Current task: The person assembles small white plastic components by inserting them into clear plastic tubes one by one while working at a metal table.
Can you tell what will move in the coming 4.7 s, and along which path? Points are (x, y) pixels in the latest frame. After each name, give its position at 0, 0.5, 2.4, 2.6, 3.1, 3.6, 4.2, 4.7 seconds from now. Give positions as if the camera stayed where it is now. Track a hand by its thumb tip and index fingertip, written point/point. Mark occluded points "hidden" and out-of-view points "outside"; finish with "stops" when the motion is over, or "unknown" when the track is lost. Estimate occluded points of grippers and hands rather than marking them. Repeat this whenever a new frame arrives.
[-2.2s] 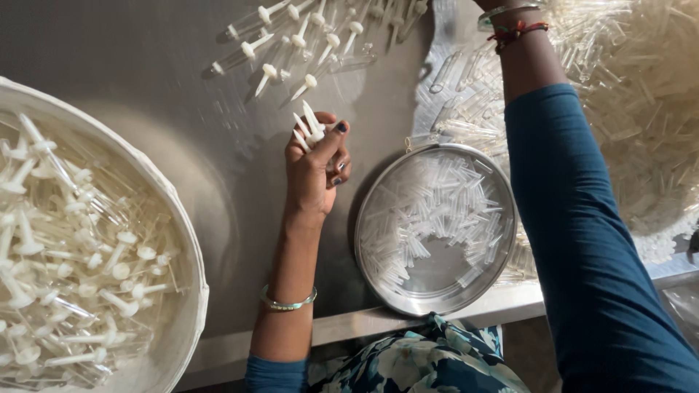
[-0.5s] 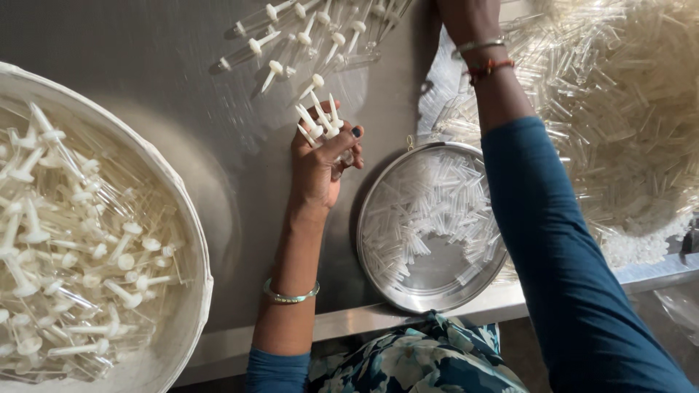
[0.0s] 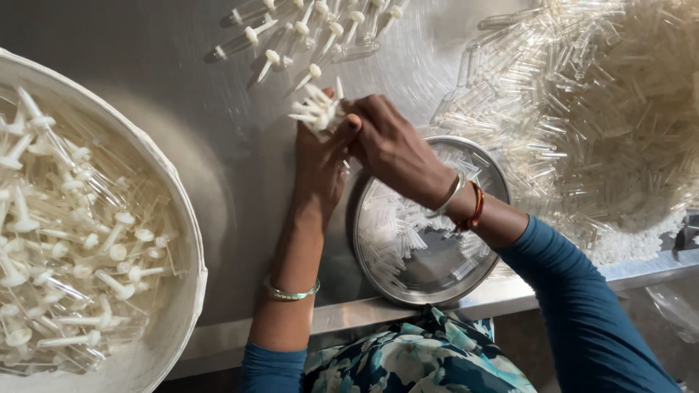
bunch of clear tubes with white nozzle tips: (323, 115) (292, 123) (285, 128) (282, 129) (302, 128) (350, 151) (456, 252) (473, 310)
left hand: (354, 121)/(336, 95) (320, 127)/(303, 100) (323, 130)/(293, 102) (313, 128)/(288, 100) (329, 128)/(316, 108) (376, 162)/(363, 128) (486, 280)/(465, 231) (505, 340)/(495, 312)
right hand: (352, 136)/(350, 119) (421, 14)/(421, 8) outside/(409, 1) (361, 25)/(376, 21) (337, 133)/(328, 92) (366, 206)/(383, 150) (440, 287)/(490, 254) (458, 334)/(507, 324)

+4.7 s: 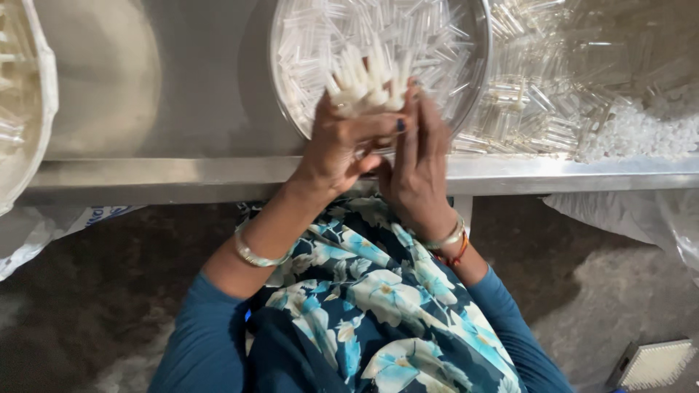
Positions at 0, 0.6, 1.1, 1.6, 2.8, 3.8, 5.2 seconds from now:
bunch of clear tubes with white nozzle tips: (369, 90) (315, 161) (333, 203) (337, 189) (342, 191) (337, 188) (342, 193)
left hand: (398, 124)/(400, 95) (337, 189)/(326, 133) (347, 227)/(338, 178) (355, 213)/(339, 163) (358, 212)/(343, 163) (350, 213)/(344, 163) (354, 218)/(347, 167)
right hand: (368, 149)/(409, 108) (429, 115)/(429, 80) (428, 97)/(419, 80) (412, 106)/(408, 102) (389, 187)/(395, 170) (397, 165)/(392, 158) (374, 173)/(387, 154)

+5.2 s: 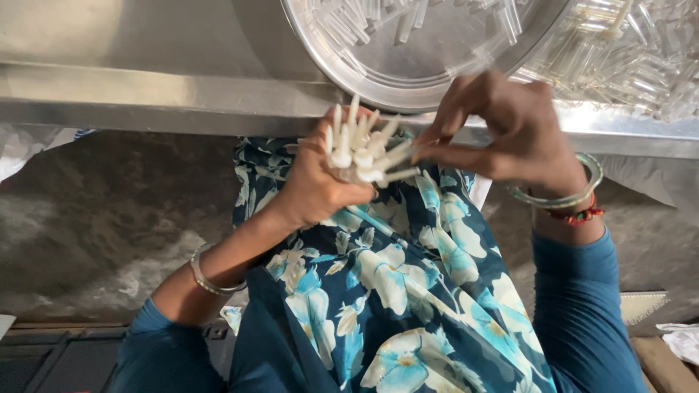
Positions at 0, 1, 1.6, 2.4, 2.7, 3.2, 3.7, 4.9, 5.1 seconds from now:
bunch of clear tubes with white nozzle tips: (359, 156) (353, 158) (359, 162) (369, 171) (365, 165) (372, 173) (379, 199) (381, 184) (385, 187)
left hand: (371, 190)/(370, 120) (361, 195)/(367, 124) (366, 198)/(372, 130) (377, 202)/(381, 138) (373, 200)/(376, 134) (376, 208)/(381, 140) (380, 224)/(389, 120) (383, 210)/(384, 102) (378, 210)/(386, 103)
right hand: (419, 148)/(444, 125) (426, 117)/(430, 106) (400, 57)/(405, 63) (416, 180)/(415, 162) (414, 86)/(413, 83) (438, 94)/(432, 85) (413, 175)/(401, 165) (427, 158)/(450, 134) (421, 172)/(443, 136)

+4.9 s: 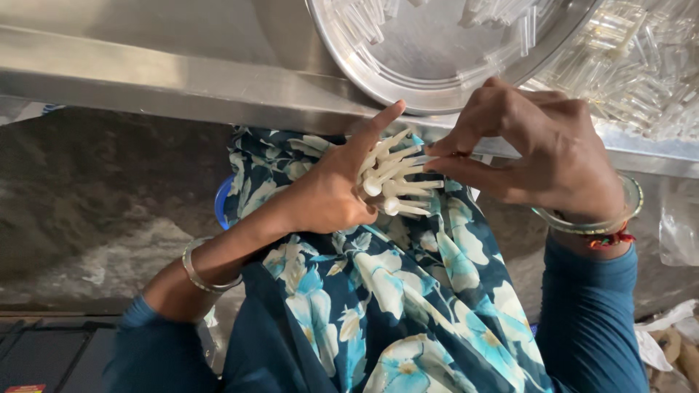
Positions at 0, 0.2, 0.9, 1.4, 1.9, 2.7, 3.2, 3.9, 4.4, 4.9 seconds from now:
bunch of clear tubes with white nozzle tips: (388, 180) (391, 183) (381, 173) (381, 175) (393, 193) (390, 177) (394, 199) (381, 175) (391, 184) (382, 169)
left hand: (385, 207)/(399, 95) (380, 207)/(400, 97) (378, 205)/(398, 106) (376, 210)/(402, 111) (387, 216)/(406, 133) (390, 203)/(407, 102) (376, 213)/(395, 104) (378, 207)/(377, 90) (402, 211)/(396, 90) (382, 197)/(383, 95)
right hand: (440, 156)/(468, 134) (432, 170)/(461, 136) (434, 23)/(447, 17) (440, 45)/(445, 17) (419, 152)/(423, 136) (435, 129)/(431, 114) (407, 170)/(425, 146) (458, 106)/(452, 96) (444, 181)/(454, 162) (410, 72)/(416, 70)

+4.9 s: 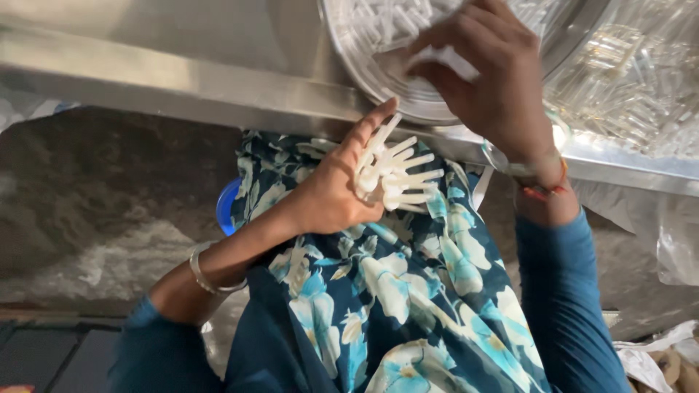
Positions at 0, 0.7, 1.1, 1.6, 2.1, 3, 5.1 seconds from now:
left hand: (386, 202)/(390, 102) (386, 202)/(394, 89) (383, 203)/(386, 95) (377, 201)/(380, 95) (376, 191)/(386, 98) (383, 204)/(383, 101) (391, 203)/(416, 124)
right hand: (419, 81)/(425, 79) (443, 189)/(443, 174) (432, 121)/(439, 101) (471, 145)/(464, 136) (429, 191)/(452, 181) (436, 148)/(435, 134) (510, 33)/(519, 20)

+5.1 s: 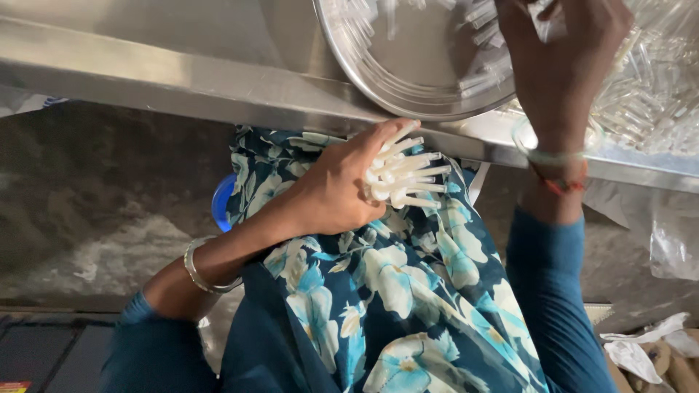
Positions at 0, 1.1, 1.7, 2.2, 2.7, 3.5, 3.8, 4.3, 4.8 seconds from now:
bunch of clear tubes with white nozzle tips: (395, 175) (417, 190) (487, 203) (590, 152) outside (450, 222) (378, 274) (364, 299) hidden
left hand: (389, 200)/(412, 119) (402, 207)/(424, 99) (449, 212)/(483, 160) (526, 151)/(694, 88) (686, 259)/outside (395, 238)/(419, 186) (333, 259)/(365, 211) (340, 305)/(395, 246) unknown
right hand: (506, 23)/(515, 9) (425, 194)/(430, 158) (612, 237)/(496, 163) (645, 207)/(679, 177) (640, 210)/(666, 192) (612, 293)/(626, 217) (502, 368)/(423, 293) outside/(379, 273) outside/(626, 270)

